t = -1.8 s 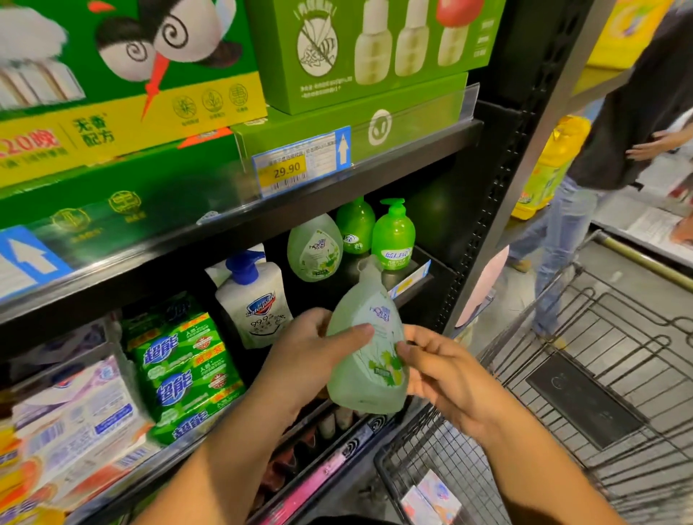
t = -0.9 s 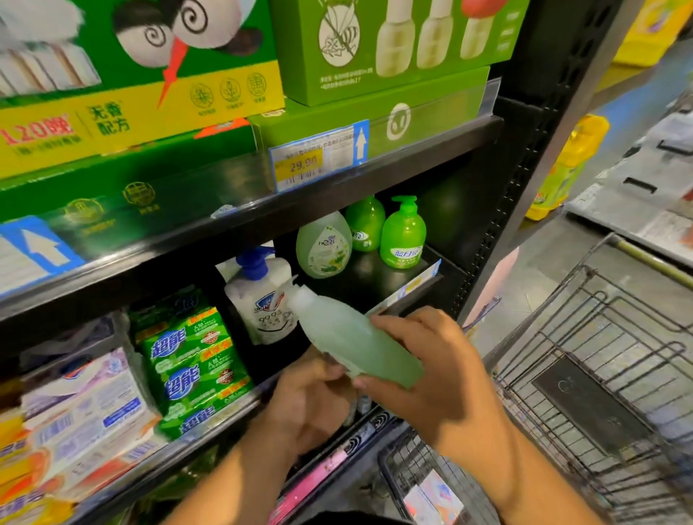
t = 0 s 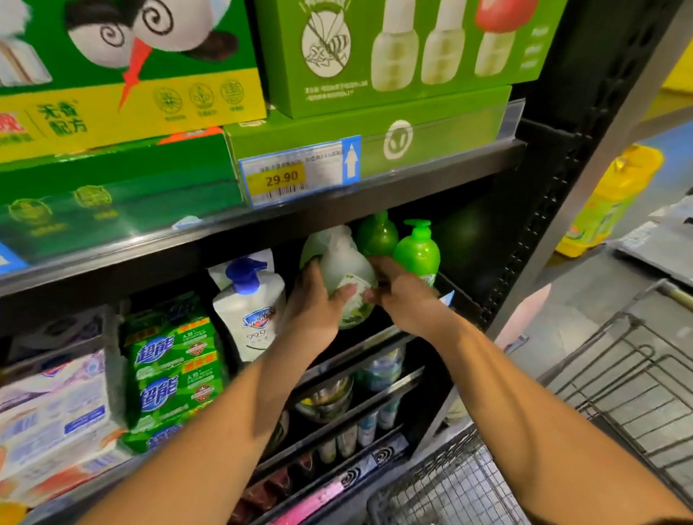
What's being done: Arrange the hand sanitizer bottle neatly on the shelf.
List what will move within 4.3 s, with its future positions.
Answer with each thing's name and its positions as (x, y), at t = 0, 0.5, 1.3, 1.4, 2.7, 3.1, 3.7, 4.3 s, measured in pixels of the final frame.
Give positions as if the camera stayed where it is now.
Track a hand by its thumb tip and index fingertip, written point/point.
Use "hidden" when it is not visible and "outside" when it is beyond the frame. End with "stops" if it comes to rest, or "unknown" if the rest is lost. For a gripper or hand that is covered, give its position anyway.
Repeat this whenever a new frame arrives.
pale green translucent pump bottle: (346, 279) (340, 282) (342, 279) (343, 281) (335, 288) stops
bright green pump bottle: (418, 254) (418, 254) (411, 265) (416, 261) (436, 373) (417, 356) (405, 350) (399, 353)
left hand: (356, 282)/(319, 261) (341, 286)/(311, 255) (353, 284)/(322, 267) (349, 295)/(317, 260) (435, 381)/(427, 351) (406, 366)/(412, 347) (393, 361)/(388, 335) (387, 353)/(399, 351)
right hand: (367, 294)/(362, 260) (357, 294)/(352, 266) (393, 280)/(407, 261) (398, 275)/(411, 256) (475, 383)/(471, 372) (443, 380)/(434, 359) (445, 367)/(431, 336) (430, 386)/(433, 342)

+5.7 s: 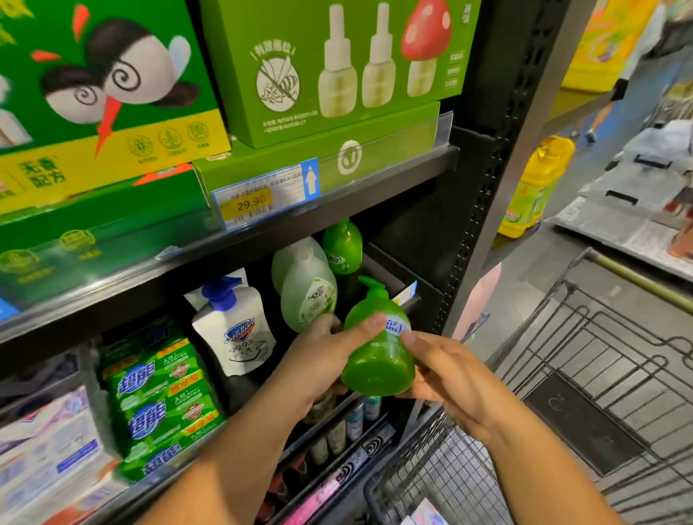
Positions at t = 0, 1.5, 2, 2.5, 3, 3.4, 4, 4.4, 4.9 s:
bright green pump bottle: (378, 346) (364, 267) (355, 275) (355, 278) (354, 281) (356, 278) (361, 255) stops
bright green pump bottle: (342, 247) (342, 247) (342, 247) (349, 235) (370, 243) (394, 261) (475, 270) (450, 323) (363, 342)
left hand: (386, 305)/(363, 328) (383, 289)/(342, 250) (378, 296)/(380, 266) unknown
right hand: (401, 331)/(376, 346) (380, 294)/(366, 252) (389, 278)/(363, 252) (351, 252)/(351, 222) (350, 260)/(359, 235) (382, 269)/(388, 245) (459, 285)/(469, 249) (436, 335)/(433, 306) (398, 354)/(384, 335)

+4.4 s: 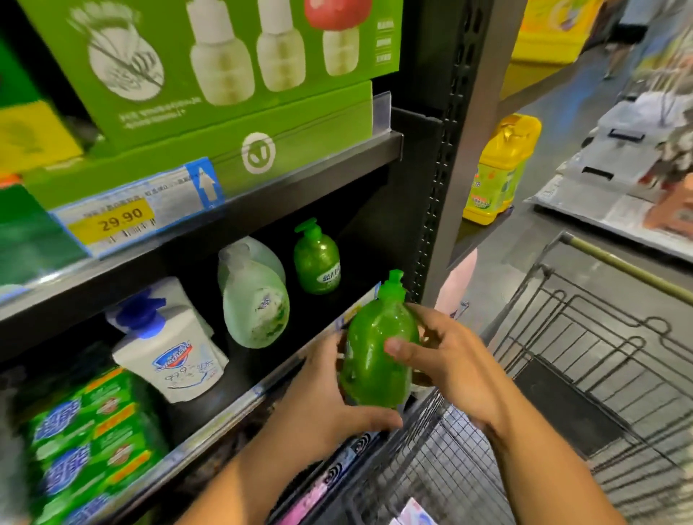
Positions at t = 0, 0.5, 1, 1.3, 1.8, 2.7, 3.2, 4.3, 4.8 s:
bright green pump bottle: (380, 349) (302, 376) (294, 347) (290, 341) (294, 344) (292, 347) (286, 342) (314, 375) (282, 341)
left hand: (410, 426)/(363, 332) (282, 427)/(303, 358) (256, 350)/(284, 335) (273, 354)/(298, 331) (263, 342)/(293, 333) (278, 356)/(291, 336) (287, 412)/(263, 306) (286, 349)/(296, 348) (239, 322)/(291, 312)
right hand: (386, 349)/(385, 315) (340, 377)/(326, 355) (332, 349)/(331, 333) (305, 355)/(311, 333) (325, 366)/(336, 326) (320, 354)/(310, 326) (316, 400)/(323, 315) (335, 339)/(303, 358) (265, 405)/(292, 293)

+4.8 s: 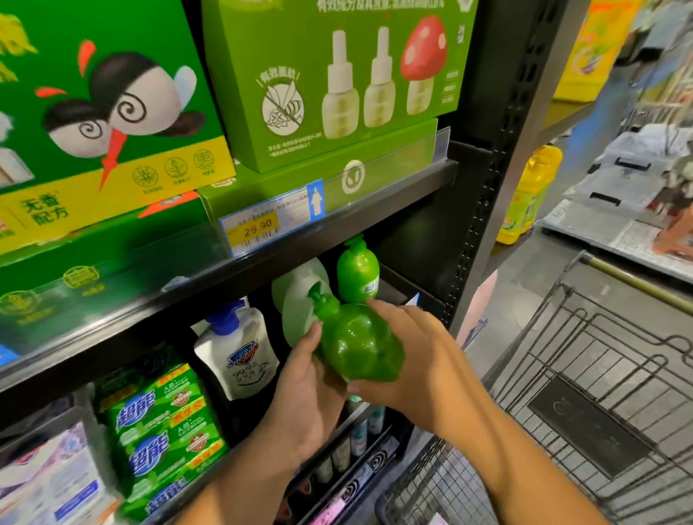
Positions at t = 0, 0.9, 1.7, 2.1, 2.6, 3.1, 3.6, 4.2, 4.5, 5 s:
pale green translucent pump bottle: (302, 306) (302, 306) (302, 306) (302, 306) (302, 306) (309, 311) (303, 320) (294, 298) (301, 280) (309, 268)
pale green translucent pump bottle: (288, 283) (288, 283) (288, 283) (288, 283) (288, 283) (288, 283) (307, 278) (336, 295) (343, 307) (341, 303)
bright green pump bottle: (358, 273) (363, 261) (368, 286) (372, 291) (378, 294) stops
bright green pump bottle: (358, 339) (418, 281) (380, 261) (379, 263) (364, 253) stops
left hand: (320, 321)/(357, 315) (370, 269)/(355, 257) (384, 296)/(344, 275) (377, 302)/(344, 268) (359, 329)/(360, 312) (320, 306)/(270, 264) (312, 316)/(268, 292) (287, 306)/(256, 276) (294, 284)/(274, 253) (318, 271)/(293, 250)
right hand: (345, 395)/(363, 298) (405, 307)/(431, 248) (382, 287)/(380, 243) (381, 264)/(378, 242) (378, 278)/(379, 260) (373, 289)/(386, 254) (313, 287)/(319, 255) (344, 301)/(356, 272) (354, 310)/(353, 280) (341, 304)/(345, 261)

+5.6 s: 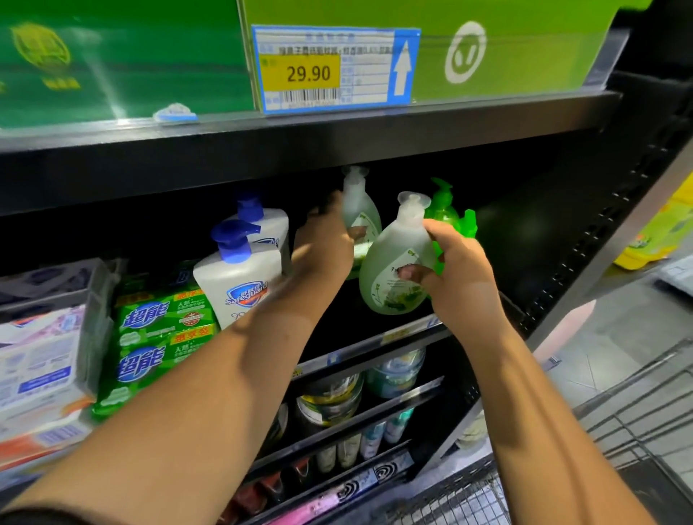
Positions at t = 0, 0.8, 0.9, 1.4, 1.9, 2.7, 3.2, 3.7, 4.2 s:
pale green translucent pump bottle: (361, 220) (343, 216) stops
pale green translucent pump bottle: (400, 263) (404, 246) (404, 246) (404, 246) (404, 246) (404, 246) (404, 246) (394, 259) (382, 259)
white bottle with blue pump: (240, 284) (240, 284) (247, 292) (245, 292) (242, 284) (269, 248) (275, 232) (269, 221) (269, 221)
white bottle with blue pump: (263, 227) (263, 227) (263, 227) (262, 230) (309, 276) (307, 286) (298, 279) (304, 271) (303, 281)
left hand: (351, 226)/(337, 190) (268, 306)/(237, 312) (256, 284)/(205, 274) (254, 278)/(237, 260) (254, 266)/(219, 243) (279, 236)/(258, 211) (284, 228)/(280, 210) (328, 270)/(305, 232) (314, 282)/(296, 244)
right hand: (405, 269)/(413, 223) (353, 270)/(361, 250) (320, 266)/(322, 240) (287, 252)/(279, 222) (329, 273)/(341, 238) (305, 280)/(325, 240) (309, 269)/(310, 236) (382, 244)/(416, 221) (370, 245)/(390, 226)

